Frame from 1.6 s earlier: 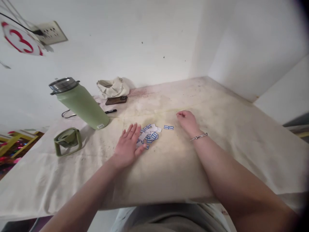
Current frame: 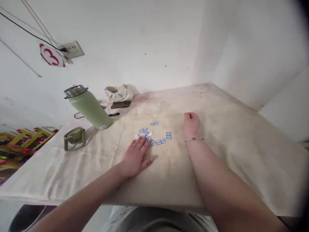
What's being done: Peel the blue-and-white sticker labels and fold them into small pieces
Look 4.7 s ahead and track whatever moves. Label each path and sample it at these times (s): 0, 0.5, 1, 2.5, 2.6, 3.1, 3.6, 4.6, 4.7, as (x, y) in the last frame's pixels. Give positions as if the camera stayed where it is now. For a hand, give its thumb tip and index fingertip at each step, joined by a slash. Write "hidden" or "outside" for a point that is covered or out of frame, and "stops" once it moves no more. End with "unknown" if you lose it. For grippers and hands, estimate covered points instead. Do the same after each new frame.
left hand: (154, 159)/(151, 140) (158, 145)/(156, 130) (165, 149)/(165, 133) (139, 142)/(140, 144) (138, 140)/(138, 141) (140, 144)/(140, 146) (139, 145)/(136, 146) (139, 146)/(139, 142) (139, 147)/(139, 143)
right hand: (187, 114)/(185, 115) (187, 115)/(184, 116) (185, 116)/(183, 116) (158, 142)/(159, 141) (159, 141)/(159, 140) (157, 141)/(158, 141) (166, 141)/(165, 135) (169, 138)/(168, 139) (168, 138)/(167, 138)

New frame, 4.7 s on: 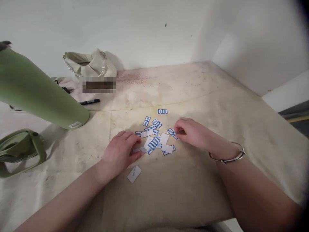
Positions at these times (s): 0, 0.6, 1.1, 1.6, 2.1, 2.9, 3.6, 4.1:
small stack of sticker labels: (140, 149) (142, 148) (140, 149) (141, 147) (136, 140) (149, 153) (150, 154) (146, 158)
blue-and-white sticker label: (172, 133) (173, 133) (178, 122) (171, 131) stops
left hand: (141, 151)/(140, 145) (140, 149)/(138, 151) (141, 153)/(139, 149) (139, 149)/(139, 151) (132, 139)/(135, 139) (146, 154)/(142, 159) (151, 153)/(149, 154) (149, 149)/(151, 151)
right hand: (178, 134)/(177, 134) (180, 132)/(183, 136) (182, 123)/(176, 116) (178, 124)/(176, 126) (178, 123)/(176, 122) (152, 149)/(151, 149) (162, 146)/(159, 150) (156, 150)/(150, 156)

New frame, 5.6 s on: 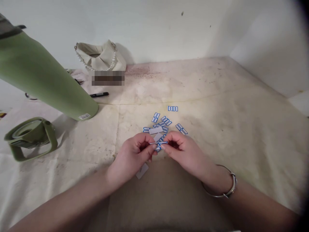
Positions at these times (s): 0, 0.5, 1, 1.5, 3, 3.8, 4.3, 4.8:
small stack of sticker labels: (158, 144) (159, 143) (160, 146) (158, 145) (158, 145) (159, 142) (156, 140) (154, 136)
left hand: (156, 145)/(154, 148) (156, 146)/(156, 148) (155, 146)/(155, 150) (156, 146)/(155, 147) (155, 143)/(153, 145) (154, 141)/(152, 143) (151, 138)/(149, 139) (150, 135)/(146, 137)
right hand: (162, 145)/(166, 149) (161, 145)/(162, 148) (161, 143)/(163, 151) (160, 145)/(161, 151) (161, 146)/(164, 152) (161, 147)/(163, 152) (179, 128)/(176, 129) (183, 132)/(176, 125)

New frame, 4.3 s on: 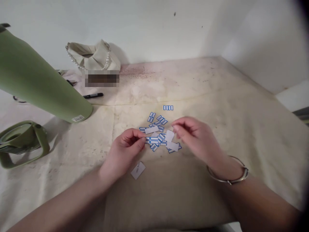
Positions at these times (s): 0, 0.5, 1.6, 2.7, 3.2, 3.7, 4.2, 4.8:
small stack of sticker labels: (152, 140) (150, 136) (154, 144) (157, 141) (150, 133) stops
blue-and-white sticker label: (176, 127) (176, 126) (159, 138) hidden hidden hidden hidden hidden
left hand: (147, 138)/(145, 139) (145, 135)/(142, 137) (153, 143)/(151, 142) (153, 143)/(149, 146) (147, 137)/(142, 138) stops
right hand: (174, 127)/(171, 128) (179, 130)/(171, 124) (160, 139)/(165, 143) (166, 133)/(168, 144) (171, 138)/(169, 130) (162, 144)/(155, 137) (161, 145)/(158, 138) (163, 145)/(162, 143)

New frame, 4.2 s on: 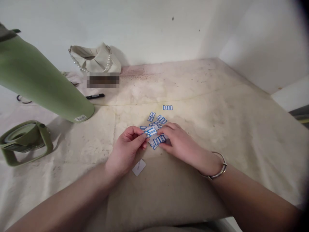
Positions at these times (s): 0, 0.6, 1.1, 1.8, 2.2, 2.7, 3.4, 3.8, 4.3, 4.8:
small stack of sticker labels: (151, 132) (151, 132) (154, 139) (157, 143) (157, 141) (148, 129) (148, 129) (150, 144) stops
left hand: (148, 135)/(143, 136) (148, 135)/(144, 136) (153, 141)/(148, 141) (156, 147)/(153, 147) (154, 142)/(151, 143) (143, 131)/(140, 132) (145, 132)/(141, 133) (153, 140)/(149, 140) (152, 140)/(147, 141) (151, 137)/(149, 139)
right hand: (161, 143)/(158, 137) (162, 143)/(162, 142) (161, 146)/(156, 149) (162, 145)/(161, 146) (162, 144)/(161, 143) (158, 141)/(152, 133) (171, 127)/(167, 124) (162, 141)/(150, 141) stops

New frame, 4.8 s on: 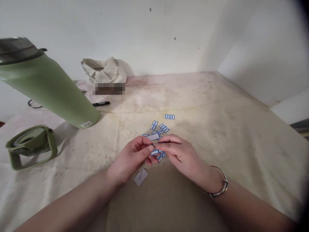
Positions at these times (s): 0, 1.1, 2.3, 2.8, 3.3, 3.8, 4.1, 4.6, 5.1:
small stack of sticker labels: (155, 151) (156, 150) (154, 142) (154, 143) (157, 155) (154, 153) (156, 154) (158, 152) (159, 152)
left hand: (155, 145)/(152, 147) (159, 155)/(159, 146) (150, 142)/(147, 144) (151, 142)/(147, 144) (158, 151)/(154, 150) (157, 150)/(152, 147) (158, 150)/(153, 149) (159, 153)/(155, 150) (158, 153)/(156, 151)
right hand: (166, 149)/(153, 148) (160, 146)/(164, 152) (171, 153)/(167, 142) (175, 140)/(176, 145) (166, 154)/(157, 155) (165, 153)/(151, 154) (166, 156)/(153, 156) (166, 153)/(153, 155) (163, 151)/(164, 154)

